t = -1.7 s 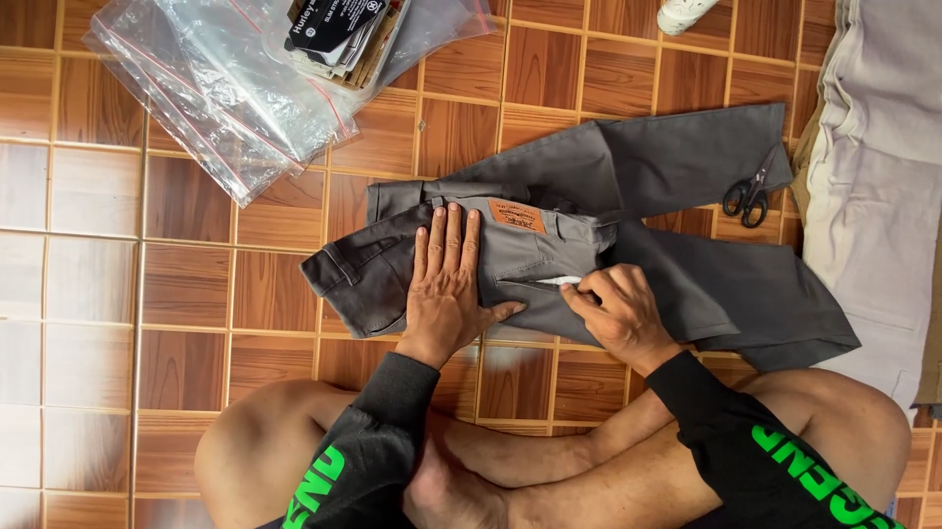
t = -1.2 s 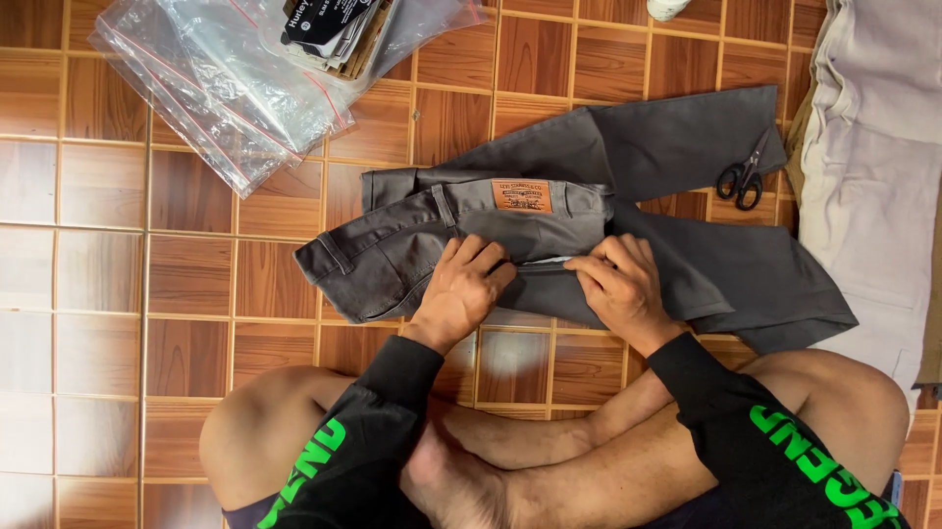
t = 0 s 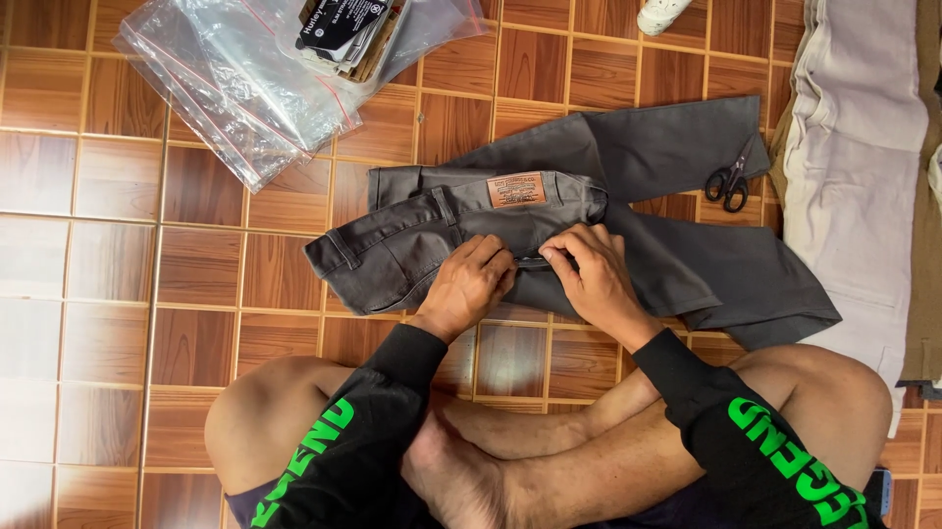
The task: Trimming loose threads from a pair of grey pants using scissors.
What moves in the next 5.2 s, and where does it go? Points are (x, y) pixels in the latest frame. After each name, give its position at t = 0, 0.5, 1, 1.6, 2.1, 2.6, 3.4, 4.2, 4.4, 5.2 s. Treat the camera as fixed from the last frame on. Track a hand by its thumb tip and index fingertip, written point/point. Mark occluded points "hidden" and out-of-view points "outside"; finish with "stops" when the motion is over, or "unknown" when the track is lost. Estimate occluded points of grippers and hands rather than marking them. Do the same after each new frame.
black-handled scissors: (732, 178) (732, 178) (727, 173) (694, 215) (603, 275) (582, 270) (729, 199) (703, 188) stops
left hand: (514, 264)/(505, 270) (518, 272)/(512, 270) (529, 269)/(529, 263) (536, 250)/(537, 253) (541, 248)/(538, 244) (545, 250)/(545, 246) (214, 274)/(146, 209) (488, 289)/(491, 285) (488, 280)/(497, 277) (488, 282)/(495, 291)
right hand: (546, 256)/(548, 254) (696, 178)/(692, 186) (727, 182)/(728, 205) (681, 276)/(723, 225) (612, 310)/(655, 288) (588, 303)/(630, 276) (742, 228)/(749, 230) (550, 290)/(536, 285) (549, 288)/(532, 280) (533, 278)/(528, 269)

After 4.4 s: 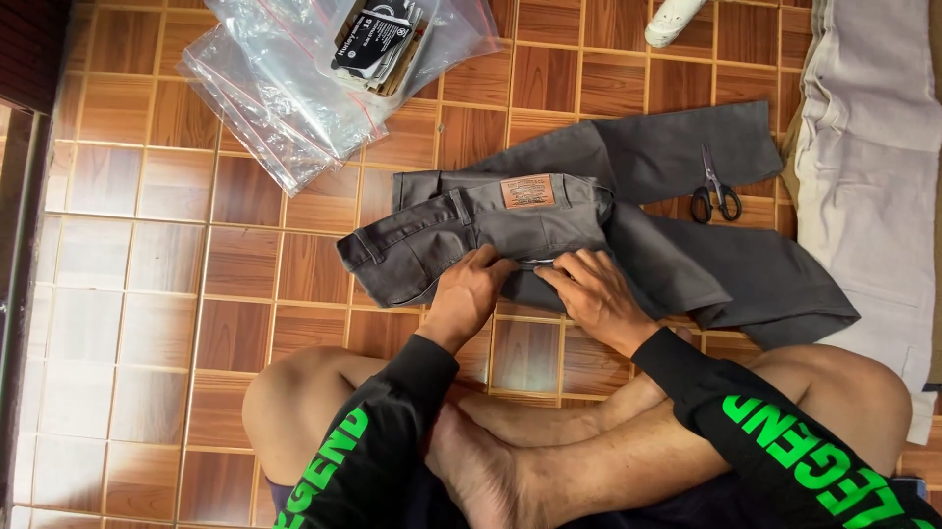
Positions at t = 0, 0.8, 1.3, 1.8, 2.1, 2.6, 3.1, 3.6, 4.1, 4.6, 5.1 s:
grey pants: (581, 232) (581, 237) (581, 235) (581, 234) (581, 232) (585, 232) (593, 216) (641, 242) (636, 239) (626, 236) (629, 234)
left hand: (501, 276)/(510, 274) (501, 278)/(508, 287) (483, 277)/(478, 271) (477, 279)/(463, 249) (478, 281)/(462, 250) (477, 281)/(463, 249) (411, 266)/(333, 223) (474, 258)/(459, 247) (494, 294)/(456, 255) (455, 282)/(421, 241) (458, 282)/(426, 243)
right hand: (559, 282)/(542, 275) (544, 274)/(539, 266) (547, 268)/(535, 275) (542, 274)/(527, 260) (549, 275)/(561, 240) (565, 259)/(600, 225) (630, 212)/(636, 199) (683, 227)/(704, 220) (553, 276)/(558, 263) (542, 270)/(547, 235) (540, 268)/(540, 241)

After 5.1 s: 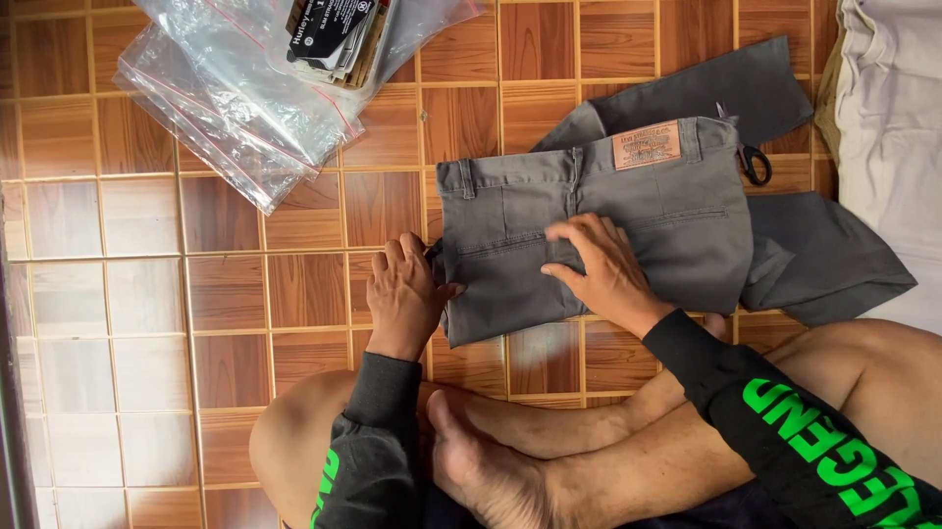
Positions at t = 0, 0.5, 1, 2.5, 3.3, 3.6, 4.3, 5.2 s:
grey pants: (648, 220) (648, 220) (646, 222) (642, 224) (643, 228) (650, 244) (646, 250) (641, 247)
left hand: (460, 293)/(420, 255) (460, 294)/(420, 257) (460, 294)/(419, 246) (464, 277)/(470, 285) (465, 275)/(459, 282) (449, 284)/(430, 247) (460, 274)/(439, 259) (456, 279)/(432, 263)
right hand: (549, 269)/(547, 240) (546, 268)/(546, 239) (546, 267)/(535, 238) (535, 268)/(523, 276) (499, 278)/(490, 271) (496, 287)/(485, 291) (512, 317)/(493, 295) (480, 285)/(475, 274)

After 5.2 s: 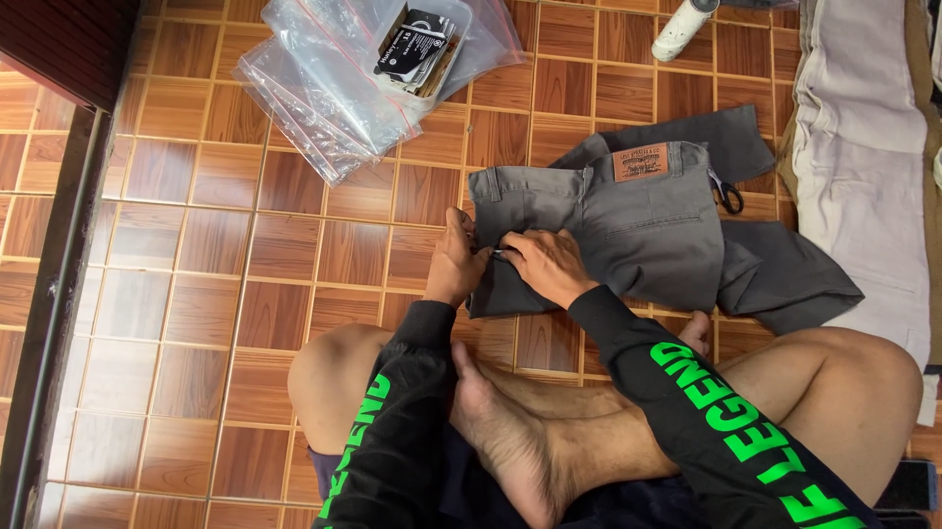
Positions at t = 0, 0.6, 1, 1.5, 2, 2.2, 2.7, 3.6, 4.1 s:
grey pants: (640, 228) (641, 227) (644, 226) (646, 223) (642, 221) (640, 217) (634, 198) stops
left hand: (485, 250)/(469, 229) (486, 249)/(470, 230) (488, 249)/(469, 231) (485, 245)/(467, 231) (494, 249)/(477, 208) (485, 246)/(487, 209) (496, 179)/(507, 186) (520, 195)/(524, 195) (522, 195)/(510, 185)
right hand: (507, 251)/(502, 244) (521, 236)/(517, 240) (538, 230)/(525, 239) (446, 197)/(443, 201) (436, 236)/(423, 201) (526, 194)/(522, 151) (509, 200)/(509, 182) (520, 191)/(519, 176) (523, 191)/(520, 186)

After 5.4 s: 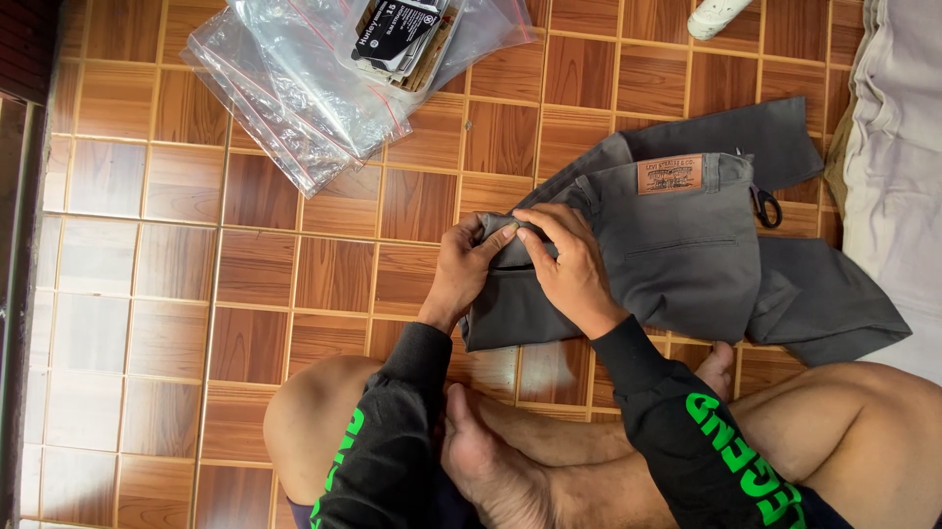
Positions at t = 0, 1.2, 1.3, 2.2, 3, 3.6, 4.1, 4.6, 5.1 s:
grey pants: (665, 242) (664, 246) (665, 248) (668, 255) (680, 253) (679, 264) (674, 276) (662, 276) (662, 275)
black-handled scissors: (761, 198) (761, 198) (761, 198) (761, 198) (765, 203) (855, 175) (621, 339) (610, 331) (607, 333)
left hand: (515, 227)/(511, 226) (517, 233)/(516, 229) (520, 232)/(519, 227) (530, 255)/(522, 240) (523, 256)/(515, 245) (514, 295)/(530, 290) (521, 310)/(537, 305) (514, 317)/(538, 313) (517, 319)/(540, 317)
right hand: (519, 229)/(515, 211) (527, 208)/(524, 212) (530, 210)/(524, 215) (538, 252)/(539, 254) (768, 215)/(775, 217) (830, 209)/(902, 212) (655, 383)/(694, 375) (647, 373)/(679, 364) (641, 373)/(672, 355)

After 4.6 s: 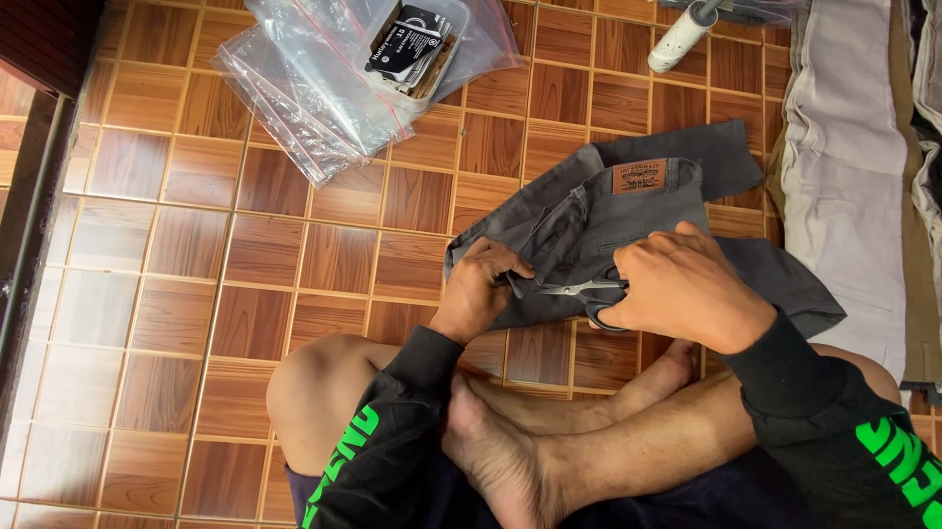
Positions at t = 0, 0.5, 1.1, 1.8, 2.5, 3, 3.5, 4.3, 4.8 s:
black-handled scissors: (592, 291) (588, 291) (601, 254) (563, 273) (558, 281) stops
left hand: (509, 278)/(530, 270) (511, 280)/(531, 275) (516, 251)/(514, 241) (522, 244)/(519, 238) (520, 254)/(520, 245) (517, 252)/(516, 240) stops
right hand: (623, 311)/(649, 303) (618, 307)/(643, 294) (604, 289)/(666, 270) (567, 301)/(605, 307) (562, 306)/(598, 323) (566, 319)/(602, 329) (554, 313)/(590, 326) stops

